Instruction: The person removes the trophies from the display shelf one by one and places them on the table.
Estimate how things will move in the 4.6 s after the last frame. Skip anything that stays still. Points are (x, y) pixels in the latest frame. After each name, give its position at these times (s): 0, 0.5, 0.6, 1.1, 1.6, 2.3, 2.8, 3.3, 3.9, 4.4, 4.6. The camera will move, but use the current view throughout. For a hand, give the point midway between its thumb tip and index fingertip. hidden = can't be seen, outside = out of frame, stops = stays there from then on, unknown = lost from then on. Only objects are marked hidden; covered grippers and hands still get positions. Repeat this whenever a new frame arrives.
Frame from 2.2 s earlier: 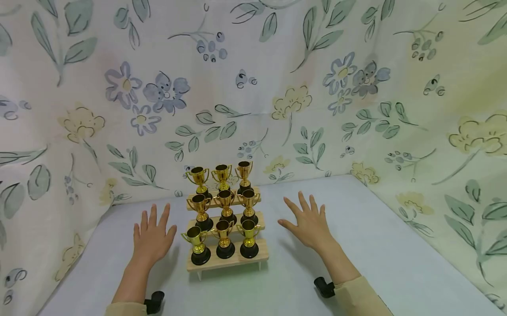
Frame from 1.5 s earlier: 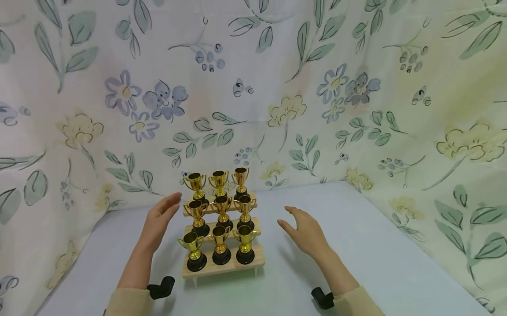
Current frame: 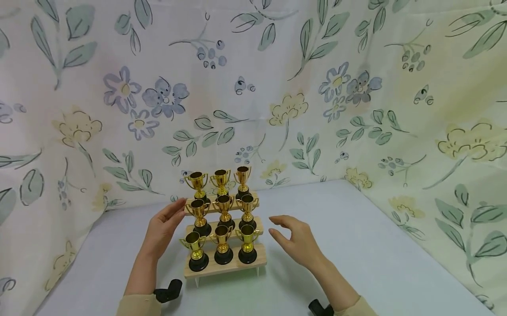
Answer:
small gold trophy: (247, 244) (247, 244) (247, 244) (247, 244) (247, 243) (261, 241) (275, 229) (279, 215) (278, 210) stops
right hand: (268, 227) (265, 224) (263, 225) (248, 230) (243, 232) (257, 231) (274, 219) (277, 206) (277, 200) stops

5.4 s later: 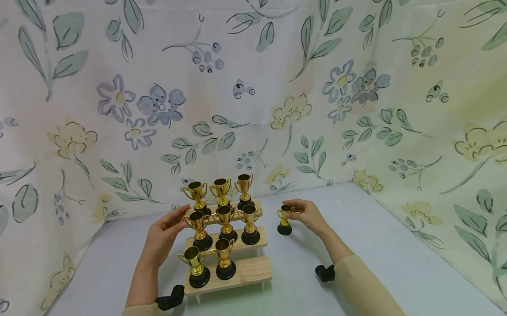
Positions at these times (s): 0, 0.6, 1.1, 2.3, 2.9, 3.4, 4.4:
small rose-gold trophy: (224, 259) (224, 259) (224, 259) (224, 259) (224, 259) (225, 259) (239, 260)
right hand: (284, 210) (289, 198) (274, 215) (226, 246) (220, 248) (218, 248) (234, 248)

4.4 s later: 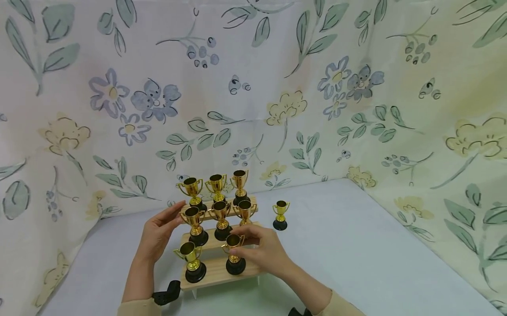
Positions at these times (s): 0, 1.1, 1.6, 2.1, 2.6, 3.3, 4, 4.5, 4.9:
small rose-gold trophy: (234, 255) (270, 241) (287, 227) (297, 220) (302, 211) stops
right hand: (229, 243) (267, 231) (287, 217) (297, 211) (303, 202) stops

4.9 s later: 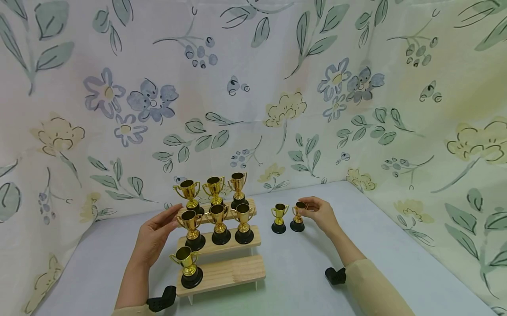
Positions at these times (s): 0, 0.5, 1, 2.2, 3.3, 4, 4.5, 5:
right hand: (298, 207) (300, 206) (302, 200) (270, 215) (201, 256) (192, 255) (190, 256) (197, 251)

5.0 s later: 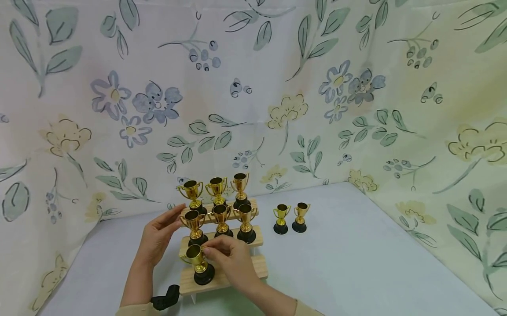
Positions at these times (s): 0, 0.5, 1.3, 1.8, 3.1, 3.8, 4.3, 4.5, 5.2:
small gold trophy: (200, 264) (209, 265) (240, 258) (255, 255) (310, 230) (323, 217) stops
right hand: (200, 250) (210, 249) (244, 242) (260, 237) (319, 217) (330, 205) stops

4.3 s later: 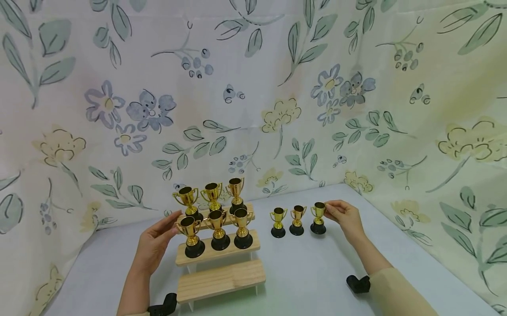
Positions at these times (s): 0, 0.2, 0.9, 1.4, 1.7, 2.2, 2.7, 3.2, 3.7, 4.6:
right hand: (326, 206) (324, 205) (325, 207) (326, 208) (325, 208) (326, 208) (326, 206) (334, 199) (334, 191) (277, 202)

